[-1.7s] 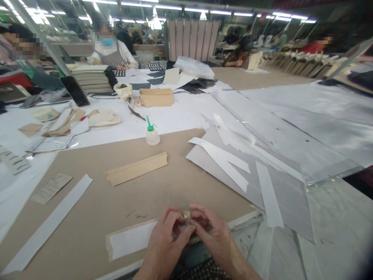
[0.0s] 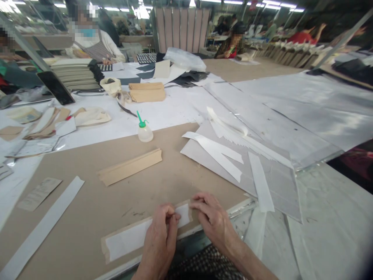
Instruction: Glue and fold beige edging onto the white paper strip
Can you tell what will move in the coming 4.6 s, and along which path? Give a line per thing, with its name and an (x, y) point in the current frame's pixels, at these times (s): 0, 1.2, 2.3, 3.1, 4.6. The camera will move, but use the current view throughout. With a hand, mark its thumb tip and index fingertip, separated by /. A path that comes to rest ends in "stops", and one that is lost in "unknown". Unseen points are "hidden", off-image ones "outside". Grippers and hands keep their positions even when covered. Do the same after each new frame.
left hand: (175, 216)/(175, 218) (177, 224)/(186, 220) (179, 226)/(187, 217) (185, 239)/(188, 227) (182, 224)/(187, 215)
right hand: (203, 209)/(190, 208) (204, 217)/(189, 218) (194, 222)/(186, 215) (200, 216)/(185, 217) (201, 214)/(187, 213)

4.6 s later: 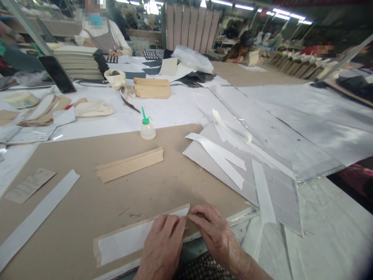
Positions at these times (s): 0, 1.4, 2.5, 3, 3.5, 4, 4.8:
left hand: (182, 230)/(186, 220) (180, 229)/(185, 213) (180, 229)/(186, 214) (180, 228)/(186, 214) (179, 227)/(185, 215) (146, 230)/(152, 216) (109, 244)/(114, 218)
right hand: (201, 221)/(188, 218) (197, 213)/(185, 209) (201, 219)/(187, 214) (196, 213)/(187, 211) (194, 220)/(183, 212) (183, 218)/(182, 210) (145, 252)/(126, 259)

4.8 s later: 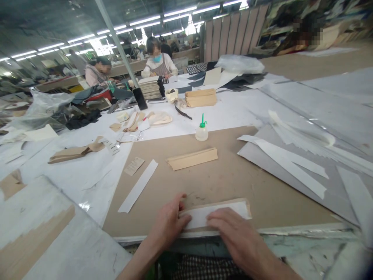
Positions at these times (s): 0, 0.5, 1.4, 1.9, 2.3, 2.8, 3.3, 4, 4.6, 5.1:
left hand: (186, 216)/(186, 199) (174, 220)/(179, 204) (173, 234)/(180, 225) (171, 234)/(181, 222) (173, 234)/(183, 224) (175, 239)/(186, 228) (172, 229)/(183, 219) (174, 231)/(183, 221) (176, 215)/(178, 214) (176, 216)/(180, 213)
right hand: (223, 226)/(208, 226) (202, 227)/(189, 227) (197, 232)/(185, 229) (197, 233)/(184, 228) (200, 234)/(185, 227) (199, 233)/(184, 224) (195, 233)/(182, 222) (194, 230)/(182, 218) (191, 233)/(182, 215) (191, 232)/(182, 216)

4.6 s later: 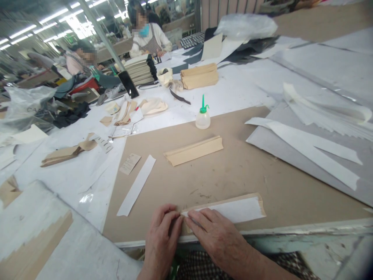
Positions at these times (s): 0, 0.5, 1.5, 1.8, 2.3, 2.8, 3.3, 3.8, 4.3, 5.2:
white paper strip with beige edging: (222, 213) (223, 214) (223, 213) (223, 213) (223, 214) (226, 223) (226, 223) (227, 222) (227, 220) (227, 219)
left hand: (179, 219)/(181, 217) (179, 221)/(183, 216) (178, 227)/(184, 218) (179, 230)/(186, 220) (180, 221)/(179, 212) (187, 231)/(182, 210) (183, 220)/(182, 219) (180, 216)/(183, 220) (179, 232)/(183, 218) (183, 222)/(187, 219)
right hand: (196, 237)/(185, 218) (196, 236)/(186, 219) (198, 235)/(186, 220) (197, 234)/(186, 219) (195, 223)/(189, 209) (190, 226)/(190, 217) (195, 216)/(192, 217) (195, 214)/(192, 218) (196, 222)/(191, 218) (196, 223)/(189, 216)

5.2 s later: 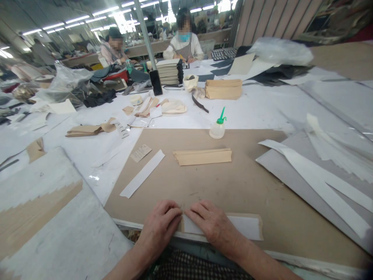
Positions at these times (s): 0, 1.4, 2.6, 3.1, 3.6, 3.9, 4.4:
white paper strip with beige edging: (220, 226) (218, 225) (227, 232) (230, 234) (233, 236) stops
left hand: (179, 216)/(183, 216) (197, 225)/(203, 219) (240, 229)/(241, 231) (253, 230)/(255, 227) (257, 225)/(261, 221) (265, 229)/(270, 228) (263, 237)/(266, 228)
right hand: (190, 221)/(185, 214) (215, 225)/(208, 218) (253, 227)/(252, 225) (259, 231)/(253, 226) (290, 256)/(271, 235) (284, 253)/(270, 234) (286, 254)/(272, 235)

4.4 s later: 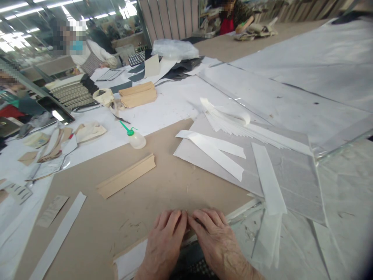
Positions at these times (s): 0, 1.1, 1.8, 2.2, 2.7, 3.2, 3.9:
white paper strip with beige edging: (153, 249) (156, 238) (156, 238) (160, 236) (156, 247) (160, 239) (148, 246)
left hand: (180, 226)/(186, 213) (153, 238)/(158, 228) (150, 261)/(155, 243) (151, 245)/(155, 231) (180, 216)/(185, 208) (151, 247)/(155, 232) (116, 273)/(114, 277)
right hand: (200, 227)/(187, 219) (192, 220)/(183, 207) (192, 219)/(184, 204) (193, 219)/(184, 205) (194, 219)/(187, 202) (193, 219)/(186, 204) (180, 224)/(171, 206)

